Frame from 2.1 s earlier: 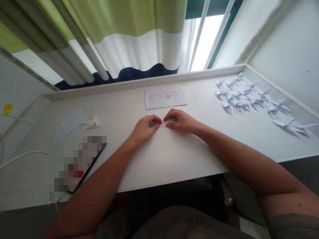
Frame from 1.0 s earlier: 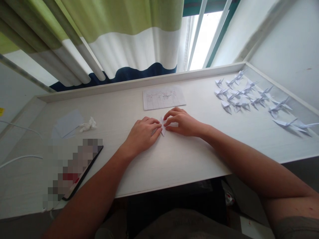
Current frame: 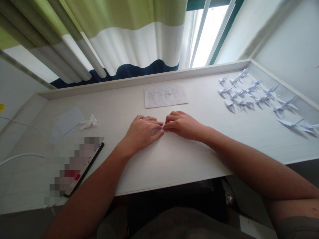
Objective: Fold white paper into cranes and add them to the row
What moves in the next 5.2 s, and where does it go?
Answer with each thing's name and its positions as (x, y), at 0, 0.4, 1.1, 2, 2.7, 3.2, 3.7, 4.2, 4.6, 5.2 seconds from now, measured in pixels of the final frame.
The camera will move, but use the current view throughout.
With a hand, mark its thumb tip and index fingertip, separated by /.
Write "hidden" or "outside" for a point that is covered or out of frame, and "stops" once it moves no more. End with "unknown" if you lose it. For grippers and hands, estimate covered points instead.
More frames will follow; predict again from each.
left hand: (163, 131)/(164, 132) (160, 129)/(164, 131) (157, 128)/(160, 132) (158, 127)/(160, 129) (159, 127)/(158, 131) (160, 128)/(158, 130) (160, 127)/(159, 127) (157, 122)/(160, 123) (161, 128)/(160, 127) (161, 126)/(162, 123)
right hand: (165, 130)/(163, 131) (163, 129)/(161, 132) (162, 127)/(163, 130) (163, 127)/(162, 130) (164, 127)/(164, 131) (162, 127)/(166, 131) (162, 127)/(158, 126) (164, 127)/(160, 126) (164, 125)/(160, 120) (165, 121)/(162, 109)

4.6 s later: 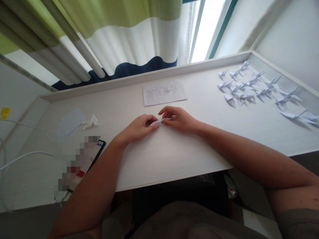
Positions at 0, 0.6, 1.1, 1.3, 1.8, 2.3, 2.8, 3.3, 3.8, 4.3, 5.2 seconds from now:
small white paper being folded into a crane: (160, 121) (162, 120) (161, 120) (161, 120) (159, 112) (161, 113) (162, 113) (159, 112) (162, 113) (162, 114) (163, 116)
left hand: (160, 125)/(160, 125) (160, 123)/(161, 120) (162, 125)/(161, 121) (163, 127)/(162, 120) (162, 121)/(161, 117) (165, 120)/(163, 117) (167, 117)/(164, 120) (165, 115)/(162, 118) (168, 116)/(165, 119) (168, 117)/(165, 119) (165, 116)/(166, 122)
right hand: (163, 122)/(159, 118) (164, 118)/(161, 106) (163, 119)/(161, 107) (163, 119)/(162, 106) (160, 117)/(164, 120) (160, 116)/(163, 120) (160, 114)/(162, 121) (157, 117)/(158, 117) (163, 112)/(164, 119) (163, 109)/(166, 120) (159, 115)/(163, 120)

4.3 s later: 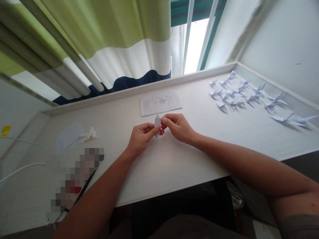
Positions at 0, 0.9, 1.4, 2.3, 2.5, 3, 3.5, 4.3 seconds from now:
left hand: (163, 127)/(161, 129) (160, 126)/(161, 131) (158, 126)/(161, 131) (158, 129)/(160, 134) (157, 129)/(159, 133) (161, 128)/(161, 127) (158, 123)/(158, 125) (161, 127)/(156, 127)
right hand: (158, 120)/(161, 129) (154, 125)/(159, 130) (155, 124)/(159, 131) (155, 125)/(157, 128) (154, 126)/(156, 127) (158, 124)/(158, 125) (156, 122)/(158, 122) (156, 126)/(156, 123)

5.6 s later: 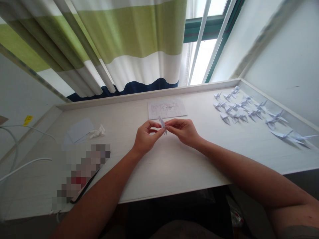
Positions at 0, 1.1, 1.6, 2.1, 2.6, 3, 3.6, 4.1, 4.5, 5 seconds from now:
left hand: (165, 130)/(160, 129) (166, 128)/(164, 128) (165, 128)/(166, 127) (165, 128)/(167, 127) (165, 129)/(166, 129) (166, 128)/(164, 125) stops

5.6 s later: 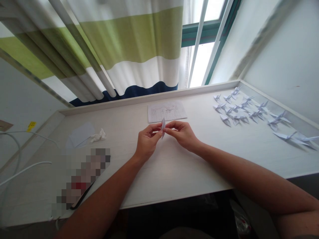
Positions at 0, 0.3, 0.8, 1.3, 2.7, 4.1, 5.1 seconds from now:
left hand: (166, 131)/(164, 125) (166, 131)/(164, 123) (165, 130)/(160, 127) (165, 129)/(162, 128) (168, 130)/(166, 132) (170, 134)/(169, 138) (168, 135)/(166, 135)
right hand: (162, 131)/(165, 130) (162, 131)/(164, 128) (162, 131)/(164, 128) (161, 132)/(164, 129) (165, 129)/(166, 130) (164, 130)/(163, 126) (162, 136)/(161, 138)

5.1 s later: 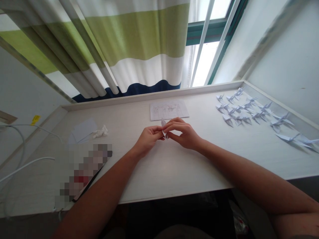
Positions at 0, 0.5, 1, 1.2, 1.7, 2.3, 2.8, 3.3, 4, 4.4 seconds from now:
small white paper being folded into a crane: (164, 129) (163, 126) (166, 129) (166, 128) (165, 128) (170, 123) (168, 129) (166, 126) stops
left hand: (170, 133)/(169, 133) (166, 128)/(167, 125) (169, 129)/(162, 120) (170, 130)/(165, 125) (168, 128)/(166, 126) (165, 128)/(166, 127) (166, 128)/(166, 129) (165, 126)/(165, 126) (166, 128)/(166, 128) (169, 133)/(171, 130)
right hand: (165, 134)/(163, 136) (173, 131)/(165, 134) (168, 133)/(161, 126) (166, 133)/(162, 129) (166, 130)/(163, 130) (172, 120)/(171, 118) (171, 123)/(171, 126) (169, 125)/(170, 128) (165, 133)/(171, 130) (167, 131)/(165, 123)

